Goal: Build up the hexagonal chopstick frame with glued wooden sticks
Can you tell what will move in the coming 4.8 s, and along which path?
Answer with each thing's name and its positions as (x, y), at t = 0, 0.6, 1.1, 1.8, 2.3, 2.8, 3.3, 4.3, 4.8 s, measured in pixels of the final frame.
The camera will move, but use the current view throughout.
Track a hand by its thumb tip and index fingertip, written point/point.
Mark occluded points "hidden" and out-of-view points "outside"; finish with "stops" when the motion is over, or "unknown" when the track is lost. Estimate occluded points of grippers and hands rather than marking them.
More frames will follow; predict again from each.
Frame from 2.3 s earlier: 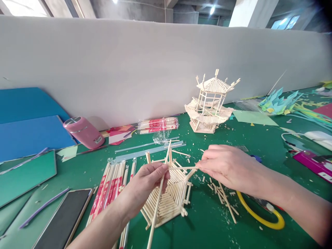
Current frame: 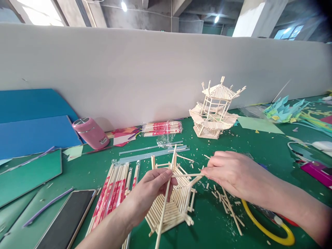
left hand: (174, 168)/(178, 183) (174, 170)/(178, 187) (174, 169)/(178, 187) (175, 171)/(177, 191) (174, 170)/(175, 191) (174, 169)/(176, 191) (172, 172)/(175, 186) (172, 176)/(169, 196) (172, 175)/(170, 195)
right hand: (210, 173)/(205, 179) (211, 174)/(207, 179) (211, 174)/(208, 181) (209, 174)/(209, 182) (209, 173)/(205, 178) (210, 173)/(209, 180) (210, 173)/(208, 180) (210, 173)/(211, 182) (210, 173)/(207, 180)

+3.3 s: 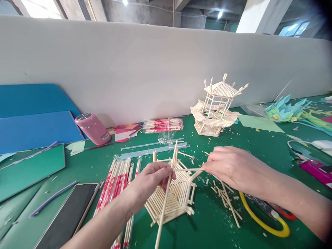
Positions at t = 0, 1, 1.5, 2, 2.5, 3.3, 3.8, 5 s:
left hand: (173, 166)/(176, 180) (173, 170)/(170, 188) (173, 169)/(171, 188) (171, 171)/(172, 184) (172, 171)/(172, 188) (172, 172)/(171, 189) (171, 171)/(173, 186) (173, 167)/(176, 180)

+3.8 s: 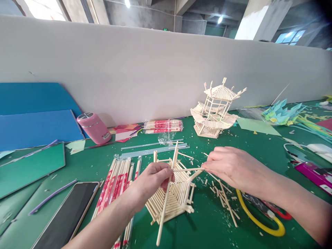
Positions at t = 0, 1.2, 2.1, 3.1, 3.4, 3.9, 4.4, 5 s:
long wooden chopstick: (196, 169) (196, 169) (199, 170) (200, 206) (197, 208) (194, 212) stops
left hand: (172, 170)/(174, 184) (174, 166)/(176, 179) (174, 167)/(175, 181) (175, 167)/(176, 179) (175, 166)/(175, 179) (174, 166)/(174, 180) (173, 168)/(173, 180) (174, 168)/(175, 178)
right hand: (209, 167)/(204, 172) (208, 167)/(204, 172) (213, 174)/(216, 185) (202, 211)/(211, 226) (199, 213)/(207, 229) (195, 215)/(201, 230) (193, 214)/(201, 227) (195, 217)/(204, 230)

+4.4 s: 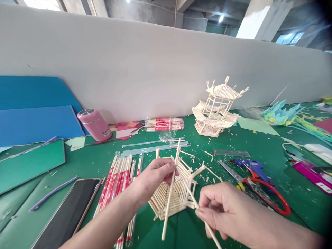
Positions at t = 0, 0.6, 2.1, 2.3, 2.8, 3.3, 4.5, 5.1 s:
right hand: (198, 209)/(206, 222) (201, 212)/(209, 225) (196, 213)/(202, 213) (197, 210)/(202, 213) (197, 208)/(196, 213) (196, 206)/(198, 214) (200, 212)/(213, 232) (197, 220)/(211, 235)

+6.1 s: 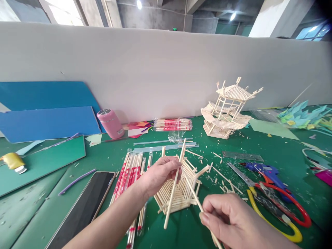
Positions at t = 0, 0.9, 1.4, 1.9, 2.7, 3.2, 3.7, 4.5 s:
long wooden chopstick: (202, 210) hidden hidden (201, 210) (203, 211) (205, 214) (206, 218) (207, 219)

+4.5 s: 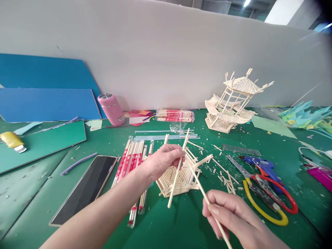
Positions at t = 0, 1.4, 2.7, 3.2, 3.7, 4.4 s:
long wooden chopstick: (207, 201) (241, 196) hidden (239, 192) (237, 188) (249, 204)
scissors with red and yellow handles: (260, 185) (260, 185) (260, 186) (290, 191) (272, 232) (263, 239)
left hand: (187, 152)/(185, 161) (227, 222)/(242, 209) unknown
right hand: (207, 201)/(208, 220) (242, 199)/(247, 224) (269, 198)/(263, 180) (285, 201)/(283, 183) outside/(271, 210) outside/(253, 209)

